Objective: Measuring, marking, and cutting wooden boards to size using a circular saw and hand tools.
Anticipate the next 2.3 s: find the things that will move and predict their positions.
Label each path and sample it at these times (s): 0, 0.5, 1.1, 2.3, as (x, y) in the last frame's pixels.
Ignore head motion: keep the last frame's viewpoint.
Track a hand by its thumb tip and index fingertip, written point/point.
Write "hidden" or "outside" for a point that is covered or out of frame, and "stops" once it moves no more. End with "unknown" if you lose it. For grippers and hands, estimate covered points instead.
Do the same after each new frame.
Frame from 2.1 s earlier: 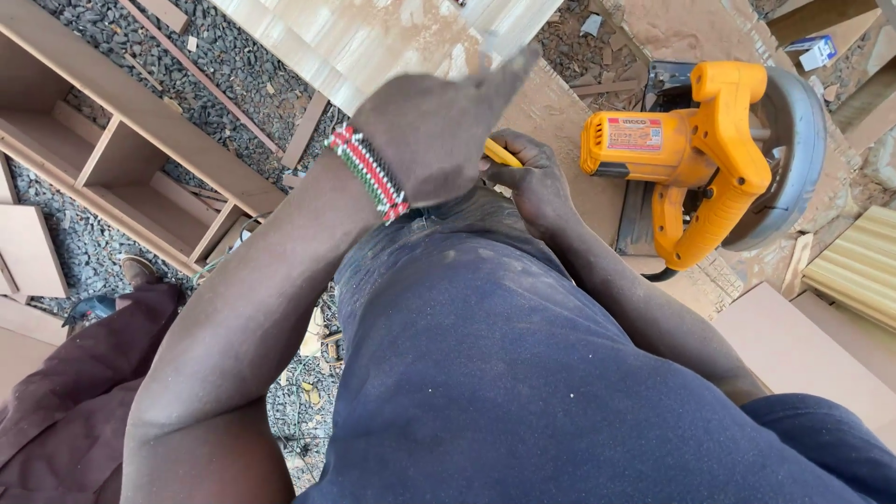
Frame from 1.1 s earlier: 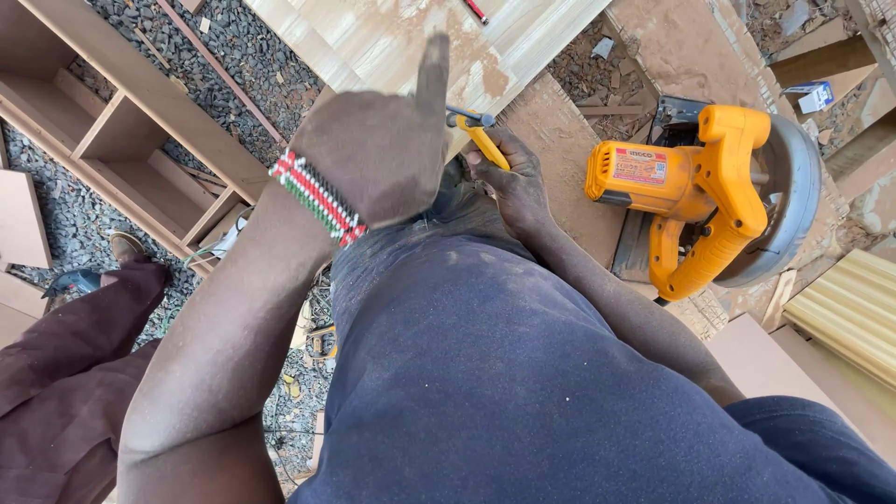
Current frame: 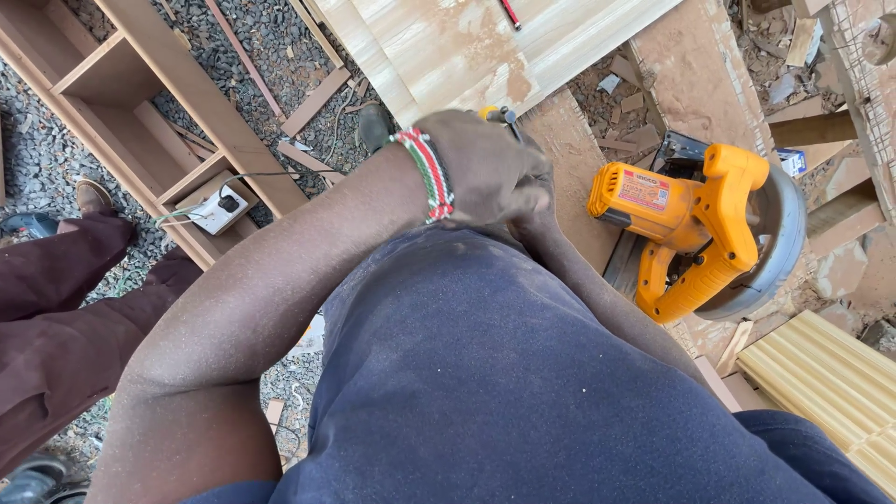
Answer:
yellow C-clamp: (497, 118) (499, 130) (500, 143) (494, 152)
left hand: (548, 194)/(529, 179) (552, 178)/(549, 158) (497, 176)/(490, 138) outside/(485, 40)
right hand: (484, 171)/(491, 147) (495, 178)/(497, 157) (481, 160)/(483, 150) (710, 291)/(786, 284)

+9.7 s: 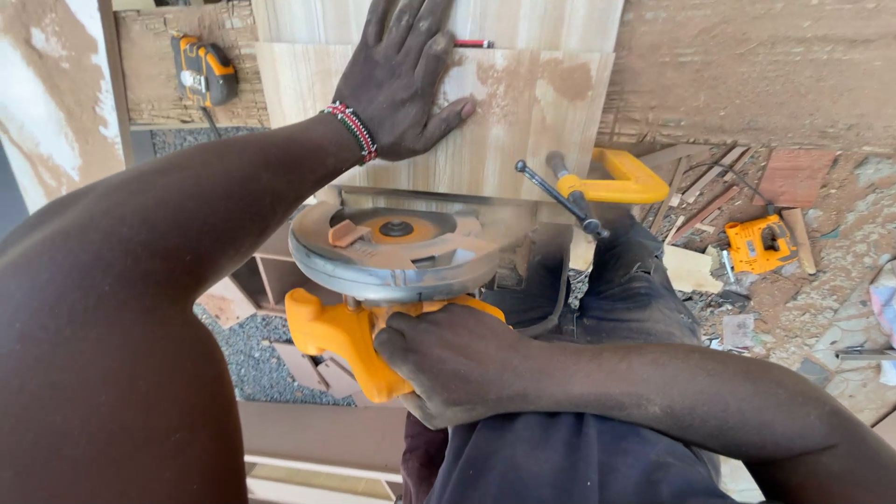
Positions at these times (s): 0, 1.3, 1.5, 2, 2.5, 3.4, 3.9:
orange circular saw: (403, 287) (335, 268) (312, 259) (452, 317) (859, 403) outside outside
red pencil: (468, 43) (468, 43) (468, 43) hidden hidden hidden (458, 24)
right hand: (403, 391)/(409, 361) (277, 357)/(266, 330) (264, 385)/(251, 359) (423, 375)/(432, 341) (891, 441)/outside unknown

